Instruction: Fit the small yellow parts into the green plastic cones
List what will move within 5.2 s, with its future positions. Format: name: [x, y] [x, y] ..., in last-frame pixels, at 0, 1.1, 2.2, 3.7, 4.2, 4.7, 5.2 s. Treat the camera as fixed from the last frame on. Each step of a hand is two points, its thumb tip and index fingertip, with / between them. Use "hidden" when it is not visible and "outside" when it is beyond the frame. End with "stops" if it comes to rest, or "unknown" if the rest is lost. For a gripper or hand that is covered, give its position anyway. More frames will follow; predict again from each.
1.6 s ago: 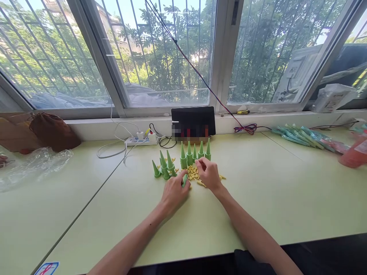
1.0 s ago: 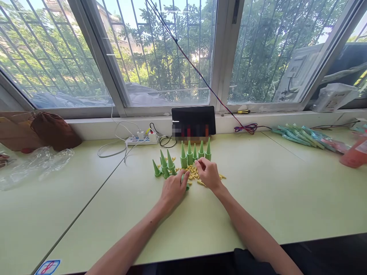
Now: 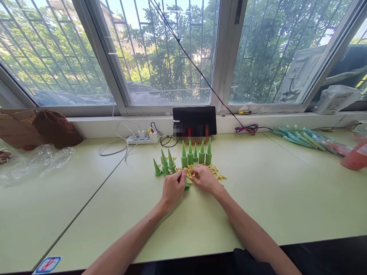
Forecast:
small yellow plastic part: hidden [191, 174] [188, 170] [189, 169] [194, 164] stops
left hand: [186, 171]/[186, 181] [187, 172]/[187, 176] [186, 173]/[188, 172] [190, 176]/[190, 175] [190, 180]/[188, 182] [191, 180]/[189, 182] [194, 185]/[194, 176]
right hand: [193, 177]/[192, 178] [193, 174]/[191, 177] [190, 171]/[189, 173] [191, 168]/[191, 171] [195, 164]/[195, 167] [196, 162]/[194, 166] [197, 161]/[195, 163]

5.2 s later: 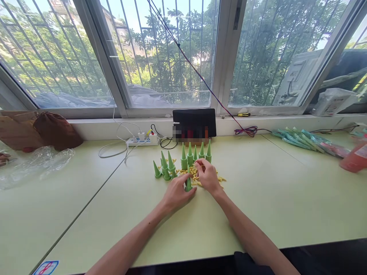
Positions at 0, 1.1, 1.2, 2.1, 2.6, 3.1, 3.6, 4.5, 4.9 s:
green plastic cone: [188, 184] [182, 167] stops
small yellow plastic part: [195, 164] [194, 167] [194, 167] [188, 170] stops
left hand: [194, 187]/[194, 178] [189, 175]/[189, 166] stops
right hand: [197, 163]/[195, 165] [195, 166]/[195, 173] [195, 167]/[195, 173] [191, 169]/[189, 171] [190, 169]/[188, 168] [190, 168]/[187, 167] [190, 168]/[187, 167] [190, 168]/[187, 170] [191, 167]/[193, 176]

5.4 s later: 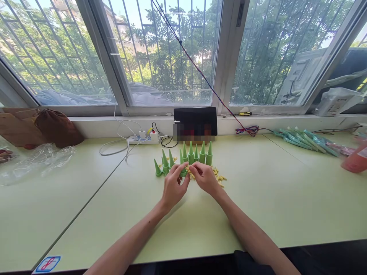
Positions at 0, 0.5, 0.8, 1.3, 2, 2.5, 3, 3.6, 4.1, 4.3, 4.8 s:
right hand: [190, 167]/[191, 174] [190, 169]/[188, 169] [189, 168]/[187, 169] [189, 167]/[190, 174] [189, 169]/[188, 170] [190, 167]/[193, 175] [190, 167]/[199, 178] [189, 170]/[189, 170] [190, 167]/[197, 178] [190, 168]/[192, 173] [189, 168]/[193, 177]

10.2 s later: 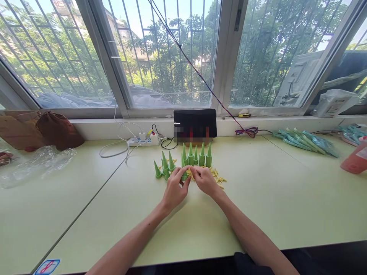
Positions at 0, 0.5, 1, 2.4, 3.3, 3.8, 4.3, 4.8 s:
left hand: [190, 177]/[192, 167] [189, 176]/[191, 167] [188, 176]/[192, 169] [189, 177]/[190, 170] [193, 182]/[190, 175] [191, 181]/[188, 176] stops
right hand: [191, 167]/[197, 179] [189, 172]/[193, 179] [189, 173]/[193, 181] [188, 175]/[195, 180] [187, 179]/[196, 185] [186, 178]/[194, 185] [186, 176]/[194, 185] [186, 174]/[194, 184]

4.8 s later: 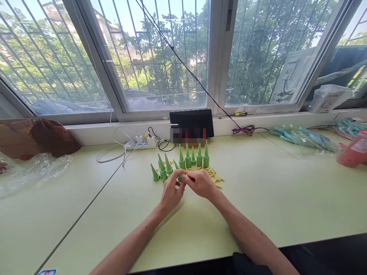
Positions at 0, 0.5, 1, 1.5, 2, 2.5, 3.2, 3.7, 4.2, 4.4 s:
left hand: [186, 179]/[186, 175] [185, 180]/[188, 174] [186, 179]/[187, 173] [186, 180]/[187, 174] [185, 179]/[187, 175] [186, 183]/[187, 169] [189, 189]/[190, 168] [188, 179]/[179, 161] [190, 181]/[188, 178] [189, 181]/[187, 178]
right hand: [184, 176]/[192, 185] [185, 178]/[193, 183] [185, 176]/[193, 183] [185, 175]/[193, 184] [185, 175]/[192, 185] [183, 179]/[193, 186] [185, 183]/[195, 188] [189, 172]/[193, 180] [191, 170]/[192, 176] [192, 169]/[190, 173]

